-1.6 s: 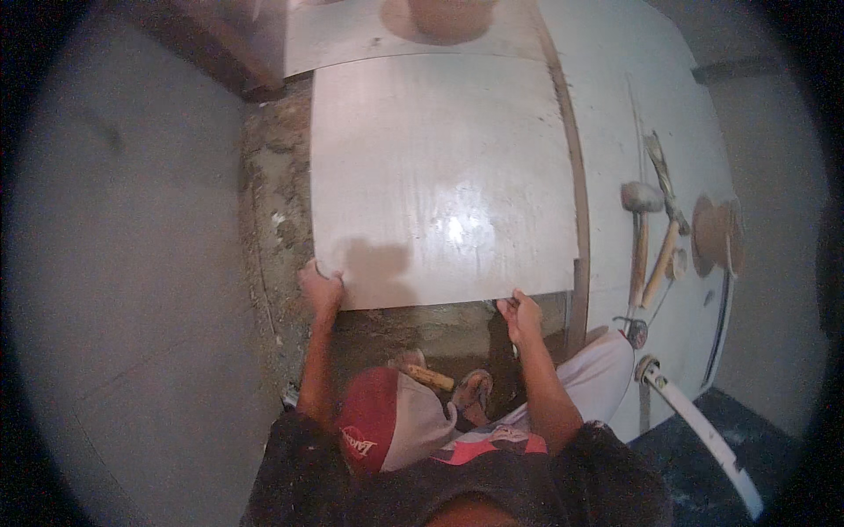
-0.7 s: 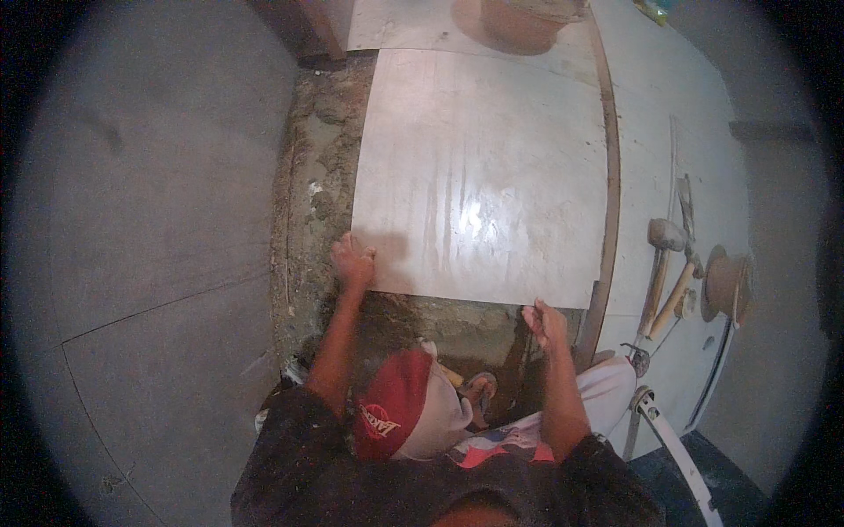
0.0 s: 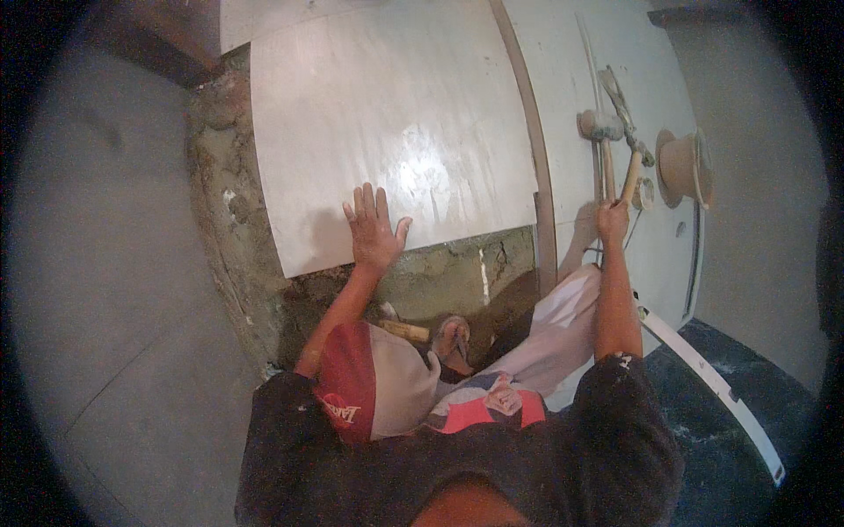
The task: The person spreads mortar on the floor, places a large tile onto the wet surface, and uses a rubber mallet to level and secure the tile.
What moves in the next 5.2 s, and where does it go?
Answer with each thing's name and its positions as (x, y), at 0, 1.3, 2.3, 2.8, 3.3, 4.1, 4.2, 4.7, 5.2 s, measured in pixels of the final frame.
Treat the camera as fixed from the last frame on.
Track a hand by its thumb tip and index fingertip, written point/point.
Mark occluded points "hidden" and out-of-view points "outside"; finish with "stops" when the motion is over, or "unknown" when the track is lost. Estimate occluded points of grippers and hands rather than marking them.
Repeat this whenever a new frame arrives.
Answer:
rubber mallet with wooden handle: (604, 148) (449, 164) (356, 133) (330, 166) (436, 106) (522, 87) (523, 91) (477, 98) (476, 115)
left hand: (407, 220)/(378, 190) (392, 215)/(372, 191) (407, 206)/(387, 182) (402, 211)/(386, 185) (402, 211)/(379, 184) (402, 207)/(378, 179) (402, 206)/(378, 178) (401, 206)/(376, 172) (358, 175)/(322, 138)
right hand: (605, 198)/(616, 201) (474, 219)/(487, 216) (404, 176)/(414, 167) (377, 191)/(389, 179) (457, 159)/(470, 153) (515, 144)/(526, 150) (513, 146)/(525, 151) (492, 148)/(505, 153) (512, 150)/(528, 153)

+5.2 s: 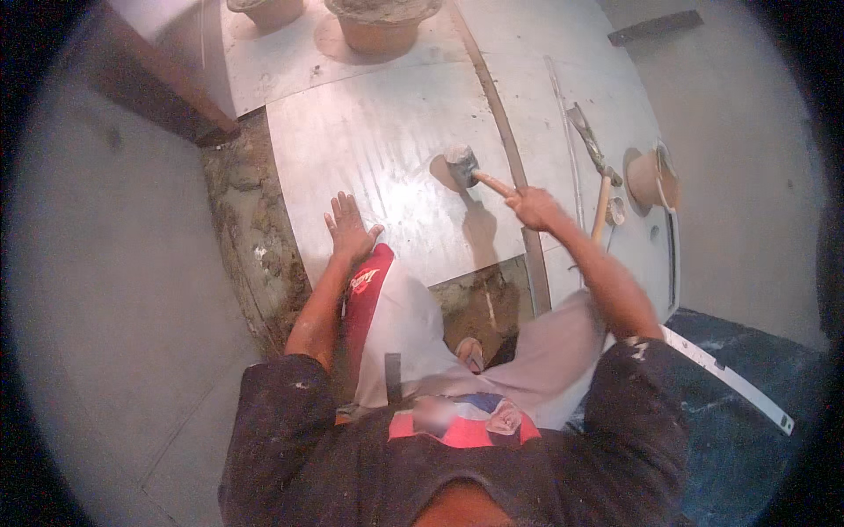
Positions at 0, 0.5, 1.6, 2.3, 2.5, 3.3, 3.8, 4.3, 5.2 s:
rubber mallet with wooden handle: (477, 175) (616, 166) (587, 150) stops
metal scraper with yellow-black handle: (587, 136) (587, 136) (587, 136) (603, 110) (547, 55) (477, 58) (484, 80) (477, 53) (481, 96)
left hand: (379, 228)/(345, 197) (370, 223)/(350, 198) (390, 209)/(345, 198) (413, 200)/(358, 200) unknown
right hand: (508, 201)/(520, 200) (637, 214)/(648, 214) (594, 150)/(596, 147) (612, 128)/(617, 119) (565, 63)/(564, 52) (485, 52)/(484, 52) (497, 73)/(492, 72) (495, 45)/(482, 38) (481, 74)/(479, 74)

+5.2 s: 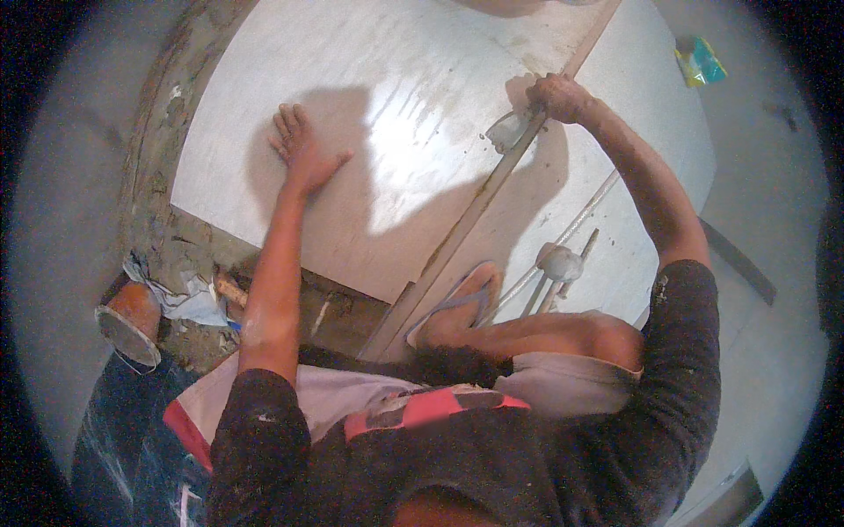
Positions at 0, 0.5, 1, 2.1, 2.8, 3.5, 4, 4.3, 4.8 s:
metal scraper with yellow-black handle: (516, 124) (485, 161) (525, 127) (314, 72) (510, 171) (502, 175) (488, 175) stops
left hand: (347, 154)/(293, 108) (351, 150)/(296, 105) (355, 142)/(309, 103) (202, 82)/(188, 85) outside outside outside outside outside
right hand: (542, 106)/(540, 104) (514, 141)/(512, 135) (552, 119)/(551, 112) (347, 84)/(355, 62) (529, 215)/(533, 192) (526, 218)/(530, 195) stops

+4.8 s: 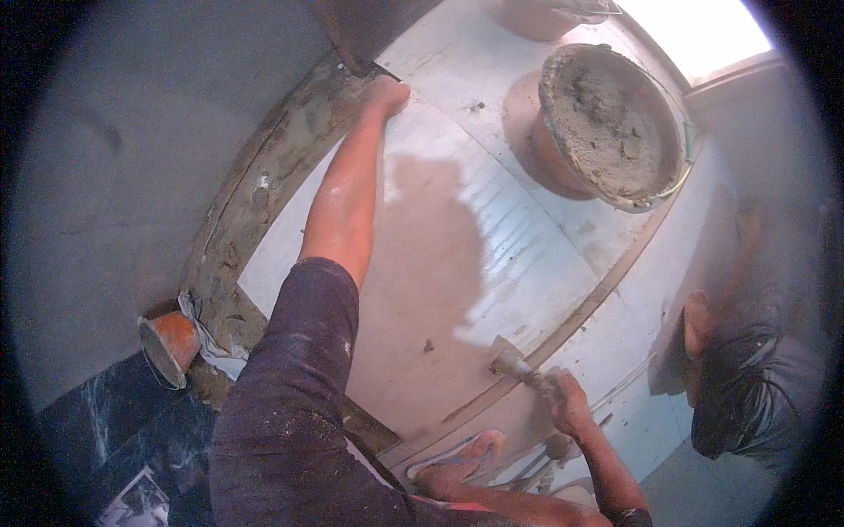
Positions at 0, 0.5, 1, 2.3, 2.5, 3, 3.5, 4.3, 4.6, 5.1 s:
large white floor tile: (415, 257) (413, 258) (410, 261) (421, 278) stops
rubber mallet with wooden handle: (550, 456) (550, 456) (550, 456) (550, 456) (550, 456) (569, 437) (635, 410) (685, 354) (681, 338) (633, 331)
metal scraper with yellow-black handle: (517, 365) (519, 369) (522, 366) (500, 397) (491, 405) stops
left hand: (401, 90)/(392, 89) (402, 87)/(395, 89) (388, 103)/(364, 97) (464, 199)/(454, 162) (516, 318)/(518, 279) (522, 346)/(528, 304) (558, 430)/(562, 404) (530, 342)/(542, 305) unknown
right hand: (549, 397)/(552, 375) (548, 395)/(551, 380) (546, 397)/(551, 378) (517, 406)/(530, 380) (573, 423)/(599, 415) (553, 450)/(566, 446) (625, 430)/(641, 387) (664, 337)/(713, 297) (657, 328)/(709, 287) (627, 334)/(660, 282)

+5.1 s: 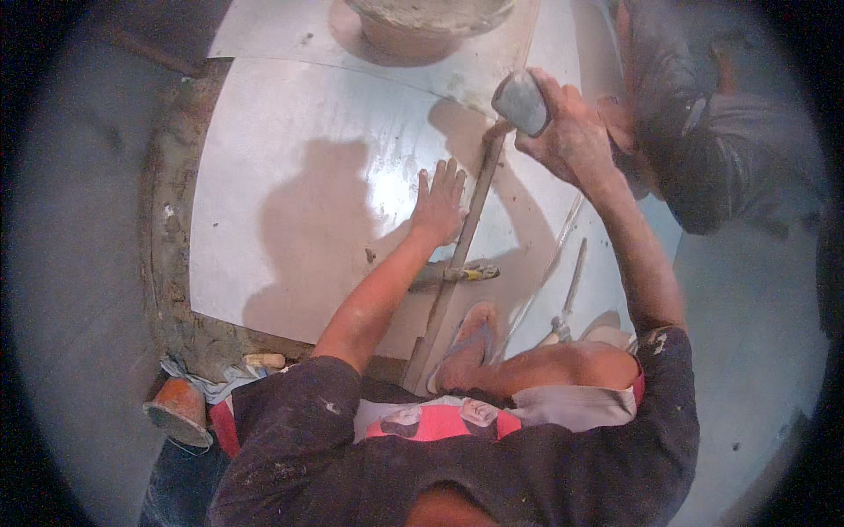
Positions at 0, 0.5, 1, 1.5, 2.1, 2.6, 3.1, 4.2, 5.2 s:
rubber mallet with wooden handle: (514, 111) (529, 115) (509, 137) (499, 157) (500, 191) (523, 159) (499, 158) (282, 141) (187, 201)
left hand: (469, 207)/(461, 169) (452, 232)/(430, 179) (453, 230)/(430, 178) (454, 231)/(432, 179) (437, 152)/(426, 113) (440, 124)/(437, 91) (438, 123)/(431, 90) (278, 148)/(240, 140) (286, 175)/(269, 156)
right hand: (534, 136)/(535, 76) (550, 136)/(555, 72) (531, 159)/(532, 87) (523, 175)/(512, 107) (519, 220)/(512, 153) (532, 196)/(542, 121) (527, 188)/(525, 117) (314, 148)/(301, 101) (225, 193)/(232, 174)

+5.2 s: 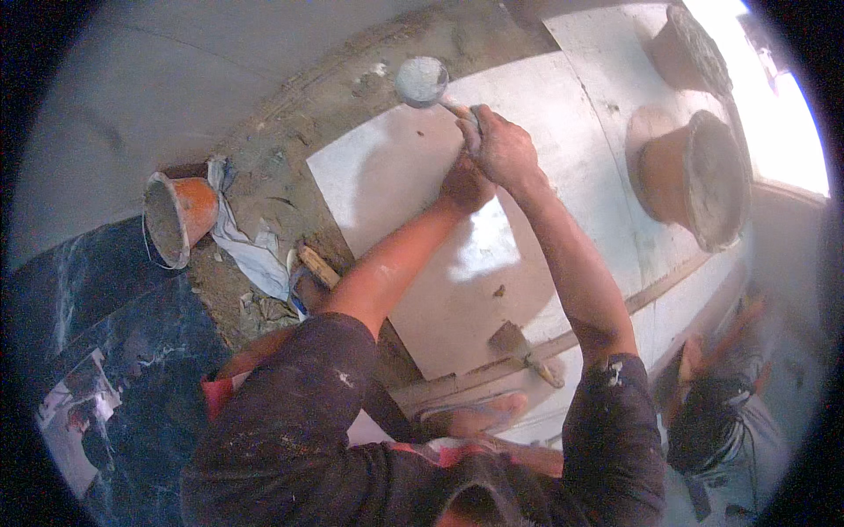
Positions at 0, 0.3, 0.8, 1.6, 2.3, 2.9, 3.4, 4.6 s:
rubber mallet with wooden handle: (442, 97) (498, 101) (550, 128) (618, 224) (607, 253) (499, 271) (491, 325) (469, 358)
left hand: (504, 171)/(510, 146) (500, 169)/(499, 140) (499, 168)/(496, 140) (546, 259)/(554, 218) (510, 248)/(517, 205) (471, 251)/(486, 205) (482, 247)/(491, 207) (469, 280)/(491, 245)
right hand: (470, 132)/(484, 124) (509, 131)/(521, 126) (551, 157)/(563, 158) (601, 252)/(608, 253) (585, 278)/(588, 283) (472, 300)/(492, 297) (464, 335)/(471, 338) (448, 359)/(455, 361)

